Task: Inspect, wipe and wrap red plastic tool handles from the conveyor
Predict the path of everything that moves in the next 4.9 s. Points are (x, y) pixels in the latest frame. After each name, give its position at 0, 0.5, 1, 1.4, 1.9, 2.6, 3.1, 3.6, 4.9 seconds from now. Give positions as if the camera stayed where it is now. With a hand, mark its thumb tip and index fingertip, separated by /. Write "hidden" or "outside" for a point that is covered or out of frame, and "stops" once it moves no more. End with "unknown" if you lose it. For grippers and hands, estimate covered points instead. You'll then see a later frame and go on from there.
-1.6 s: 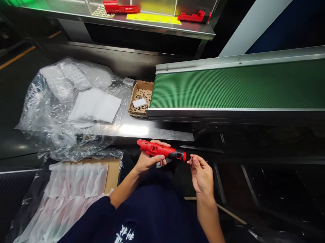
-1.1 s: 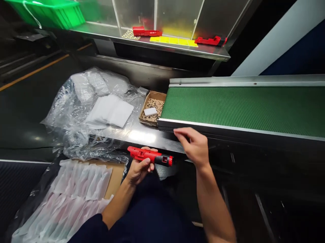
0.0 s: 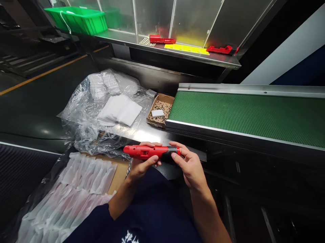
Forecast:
red and black plastic tool handle: (152, 153) (151, 158) (153, 153) (154, 155) (152, 156) (152, 149) (155, 153) (153, 154) (149, 128)
left hand: (158, 157)/(153, 149) (160, 165)/(158, 156) (158, 159)/(152, 149) (159, 161)/(153, 150) (159, 162)/(154, 153) (159, 154)/(154, 144) (161, 157)/(154, 148) (163, 159)/(158, 150) (147, 122)/(153, 123)
right hand: (171, 154)/(167, 151) (170, 160)/(166, 155) (176, 162)/(171, 158) (173, 161)/(168, 156) (172, 157)/(169, 152) (183, 154)/(185, 143) (176, 154)/(177, 139) (176, 150)/(173, 143) (189, 129)/(179, 123)

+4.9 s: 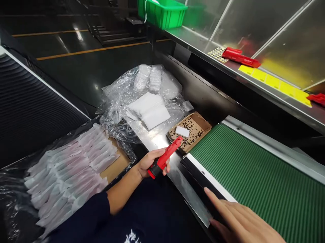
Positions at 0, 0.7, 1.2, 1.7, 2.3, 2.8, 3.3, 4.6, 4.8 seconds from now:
red and black plastic tool handle: (165, 157) (145, 128) (144, 123) (151, 128) (166, 209) outside outside outside outside
small white wiping pad: (182, 132) (180, 130) (178, 129) (190, 129) (165, 239) outside outside outside outside
left hand: (167, 150)/(172, 153) (144, 124)/(153, 124) (142, 119)/(152, 117) (151, 123)/(161, 122) (169, 206)/(178, 196) outside/(189, 242) outside outside (164, 242)/outside
right hand: (217, 217)/(205, 191) (187, 138)/(185, 129) (180, 133)/(182, 127) (192, 139)/(194, 129) outside outside outside outside outside

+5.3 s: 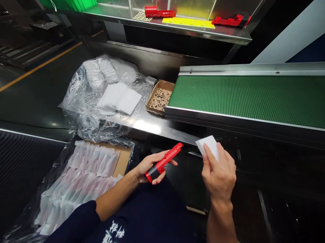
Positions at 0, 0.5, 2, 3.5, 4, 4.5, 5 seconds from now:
red and black plastic tool handle: (164, 162) (156, 156) (134, 131) (139, 127) (167, 146) (178, 154) (176, 151)
small white wiping pad: (208, 148) (195, 134) (154, 114) (156, 105) stops
left hand: (165, 155)/(176, 151) (156, 148)/(166, 143) (126, 119)/(141, 119) (137, 122)/(151, 124) (151, 138)/(165, 143) (157, 151)/(168, 147) (155, 149)/(165, 146)
right hand: (201, 158)/(197, 147) (191, 140)/(187, 133) (150, 119)/(144, 114) (152, 126)/(155, 119) (179, 140)/(180, 139) (192, 151)/(193, 148) (198, 151)/(191, 143)

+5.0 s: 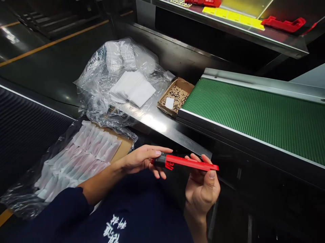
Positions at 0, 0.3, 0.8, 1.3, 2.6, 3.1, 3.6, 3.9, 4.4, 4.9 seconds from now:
red and black plastic tool handle: (185, 163) (184, 163) (185, 167) (185, 163) (169, 140) (175, 145) (181, 143) (187, 155) (186, 162) (183, 158)
translucent white wrapping sleeve: hidden hidden hidden hidden (135, 92) (135, 88) (155, 131) (149, 150) (153, 150) (149, 151)
left hand: (163, 155)/(173, 152) (162, 152)/(173, 152) (161, 156)/(173, 155) (161, 161)/(173, 150) (131, 96)/(128, 97) (130, 87)/(129, 92) (138, 122)/(135, 127) (141, 132)/(132, 136) (143, 134)/(135, 136) (141, 136)/(132, 137)
right hand: (210, 170)/(202, 158) (213, 175)/(204, 159) (215, 182)/(207, 164) (216, 175)/(203, 155) (169, 142)/(165, 140) (170, 146)/(168, 146) (174, 142)/(172, 138) (178, 153)/(178, 146) (183, 161)/(175, 154) (172, 158)/(175, 151)

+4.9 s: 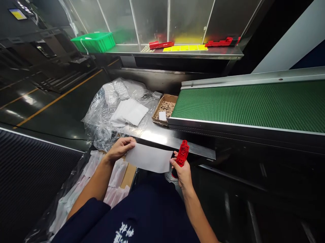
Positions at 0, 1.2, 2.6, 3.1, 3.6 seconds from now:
red and black plastic tool handle: (181, 159) (185, 161) (191, 184) (187, 186) (189, 193)
translucent white wrapping sleeve: (148, 158) (174, 180) (186, 157) (191, 163) (193, 175)
left hand: (137, 144)/(132, 149) (176, 171)/(171, 166) (183, 160)/(185, 161) (188, 175)/(187, 178) (194, 187)/(184, 187)
right hand: (170, 160)/(173, 155) (173, 160)/(179, 159) (188, 179)/(185, 176) (186, 175)/(184, 175) (191, 186)/(190, 195)

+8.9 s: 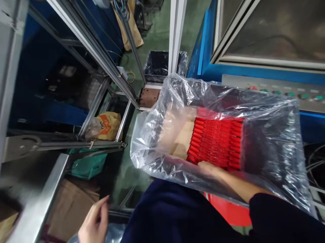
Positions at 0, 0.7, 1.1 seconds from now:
right hand: (193, 170)/(196, 169) (173, 154)/(175, 154) (163, 160)/(169, 149)

